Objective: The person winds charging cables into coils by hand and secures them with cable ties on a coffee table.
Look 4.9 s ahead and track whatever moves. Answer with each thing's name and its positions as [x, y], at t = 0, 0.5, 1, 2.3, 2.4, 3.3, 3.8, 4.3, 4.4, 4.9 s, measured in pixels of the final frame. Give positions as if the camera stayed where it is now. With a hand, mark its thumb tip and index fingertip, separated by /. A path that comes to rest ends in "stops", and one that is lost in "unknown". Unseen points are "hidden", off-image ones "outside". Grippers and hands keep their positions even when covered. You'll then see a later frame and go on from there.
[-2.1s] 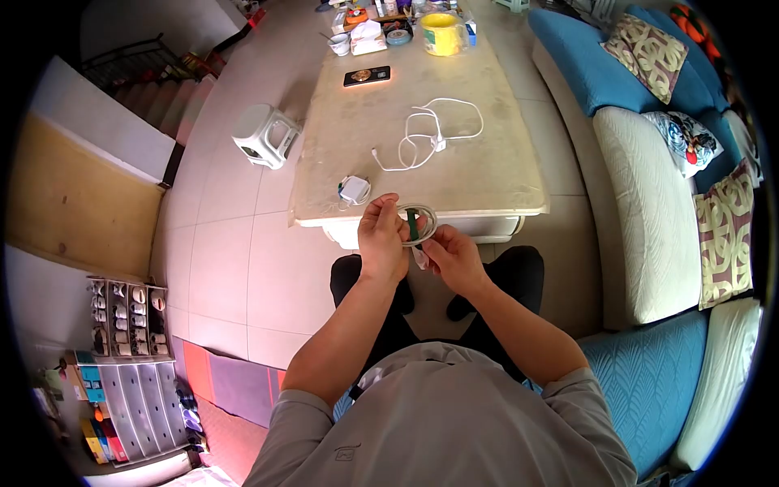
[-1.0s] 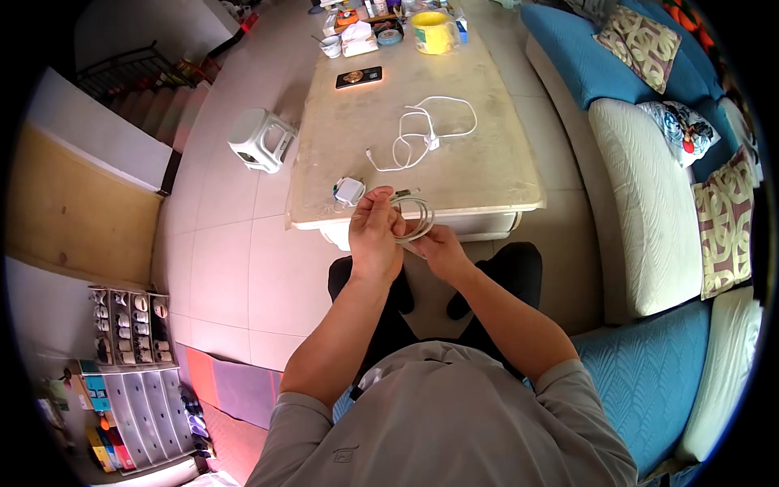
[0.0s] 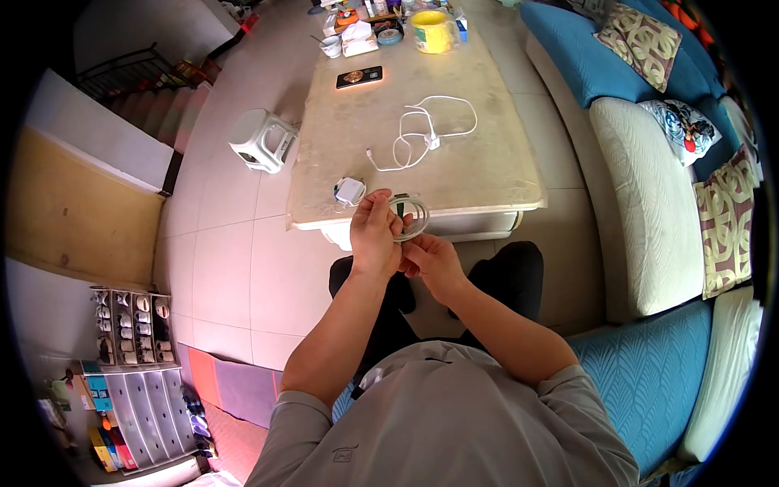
white charger with coiled cable and green tie: [408, 219] [408, 223] [412, 227] [407, 257] [404, 257] [424, 254] [429, 254] [425, 251] [428, 251] [420, 247]
left hand: [382, 195]/[388, 193] [381, 198]/[388, 197] [388, 199]/[394, 198] [403, 221]/[410, 222] [402, 221]/[410, 222] [411, 234]/[424, 240] [420, 242]/[426, 248] [426, 252]/[424, 243] [427, 250]/[423, 244] [415, 236]/[415, 234]
right hand: [404, 245]/[398, 250] [412, 258]/[413, 251] [429, 239]/[430, 237] [418, 257]/[418, 253] [418, 257]/[416, 253] [437, 226]/[437, 231] [431, 226]/[431, 229] [430, 231]/[436, 222] [431, 230]/[436, 222] [431, 237]/[435, 227]

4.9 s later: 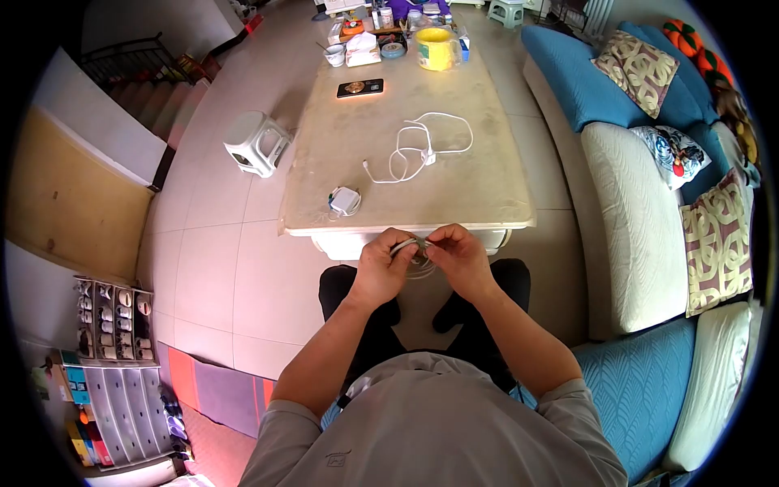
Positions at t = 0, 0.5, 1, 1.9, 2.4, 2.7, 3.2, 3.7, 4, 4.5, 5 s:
left hand: [413, 247]/[413, 246] [414, 249]/[416, 249] [411, 243]/[417, 240] [408, 242]/[415, 237] [412, 243]/[417, 239] [410, 244]/[416, 242] [407, 245]/[411, 245] [395, 252]/[399, 249] [393, 249]/[397, 247] [398, 245]/[402, 243] [409, 248]/[412, 242]
right hand: [428, 249]/[432, 240] [433, 259]/[432, 255] [426, 265]/[428, 253] [435, 261]/[434, 257] [432, 263]/[432, 247] [432, 263]/[433, 246] [437, 247]/[439, 244] [502, 213]/[499, 210] [496, 189]/[497, 203] [484, 183]/[491, 187] [432, 253]/[432, 244]

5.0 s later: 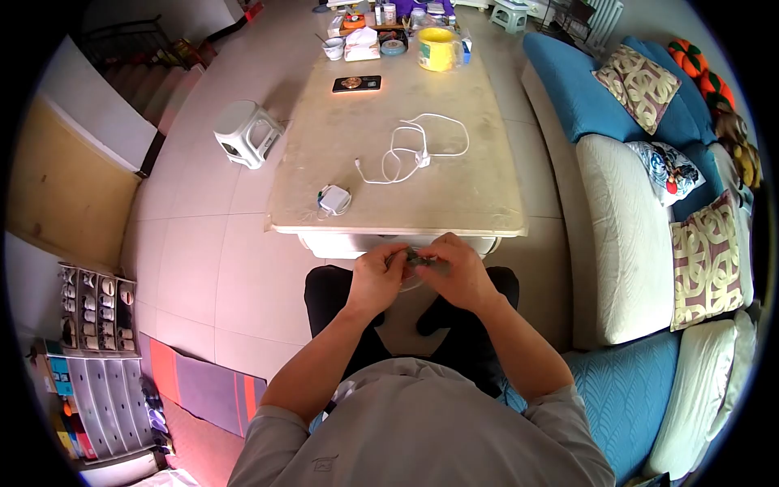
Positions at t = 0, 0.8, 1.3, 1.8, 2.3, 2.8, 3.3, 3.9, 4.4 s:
white charger with coiled cable and green tie: [413, 269] [415, 277] [421, 284] [432, 290] [437, 293] [437, 292] [426, 285] [421, 292] [425, 286]
left hand: [401, 255]/[404, 249] [407, 257]/[414, 254] [415, 267]/[416, 263] [421, 279]/[422, 275] [424, 289]/[426, 277] [425, 285]/[433, 271] [416, 271]/[419, 260] [412, 282]/[421, 262] [419, 281]/[422, 270]
right hand: [426, 263]/[426, 253] [437, 285]/[439, 280] [434, 278]/[434, 273] [432, 257]/[437, 253] [433, 264]/[435, 253] [432, 267]/[429, 263] [434, 272]/[431, 266] [429, 277]/[431, 282] [430, 269]/[431, 275]

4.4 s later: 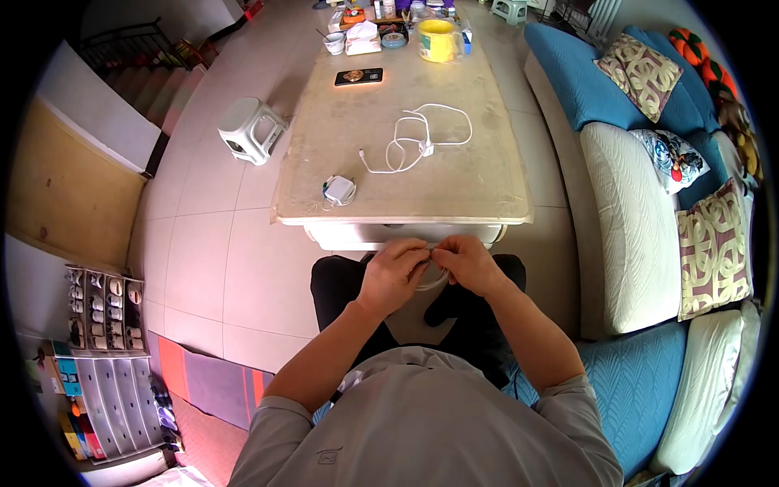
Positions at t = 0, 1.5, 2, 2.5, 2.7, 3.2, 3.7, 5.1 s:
white charger with coiled cable and green tie: [430, 270] [419, 274] [421, 279] [423, 282] [423, 291] [401, 227] [406, 249] [417, 251]
left hand: [423, 266]/[426, 255] [416, 248]/[417, 245] [420, 251]/[418, 254] [426, 269]/[424, 275] [421, 273]/[422, 277] [381, 217]/[386, 219] [384, 243]/[382, 237] [407, 254]/[408, 233]
right hand: [434, 254]/[435, 260] [430, 262]/[433, 260] [432, 262]/[433, 260] [432, 266]/[434, 257] [433, 261]/[432, 257] [433, 262]/[415, 290] [455, 260]/[457, 240] [429, 265]/[426, 234]

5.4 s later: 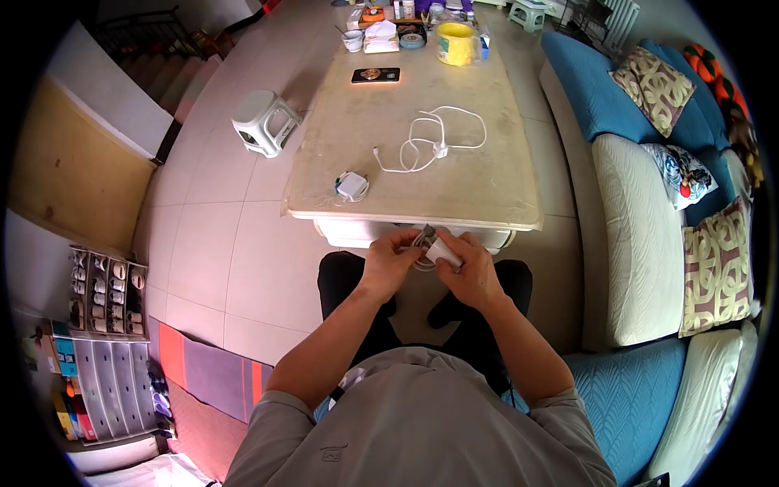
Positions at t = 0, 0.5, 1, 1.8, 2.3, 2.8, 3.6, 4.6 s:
left hand: [418, 251]/[421, 235] [422, 252]/[427, 237] [421, 247]/[422, 241] [418, 246]/[416, 226] [426, 253]/[421, 230] [411, 239]/[416, 232] stops

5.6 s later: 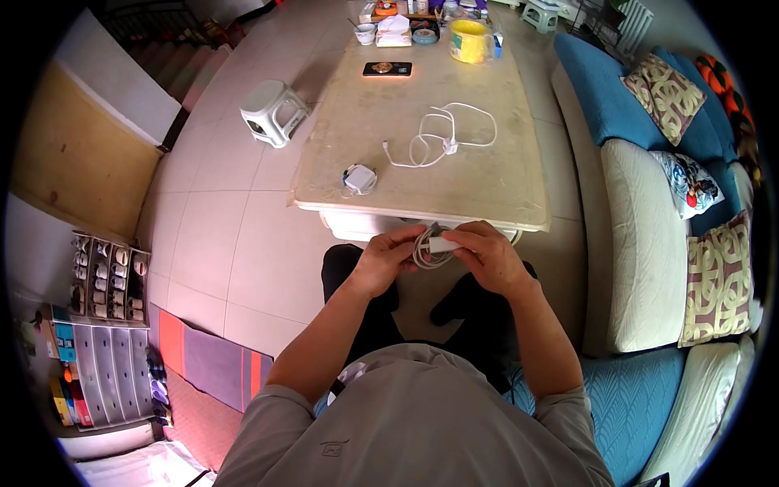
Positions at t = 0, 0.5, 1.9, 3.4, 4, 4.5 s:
white charger with coiled cable and green tie: [435, 246] [434, 251] [424, 253] [344, 154] stops
left hand: [415, 241]/[425, 231] [414, 245]/[417, 237] [423, 245]/[426, 235] [338, 145]/[327, 136] [428, 178]/[427, 172] [417, 173]/[415, 168]
right hand: [461, 251]/[449, 234] [458, 255]/[447, 239] [437, 252]/[437, 239] [446, 177]/[450, 171] [457, 193]/[459, 186] [451, 149]/[461, 139]

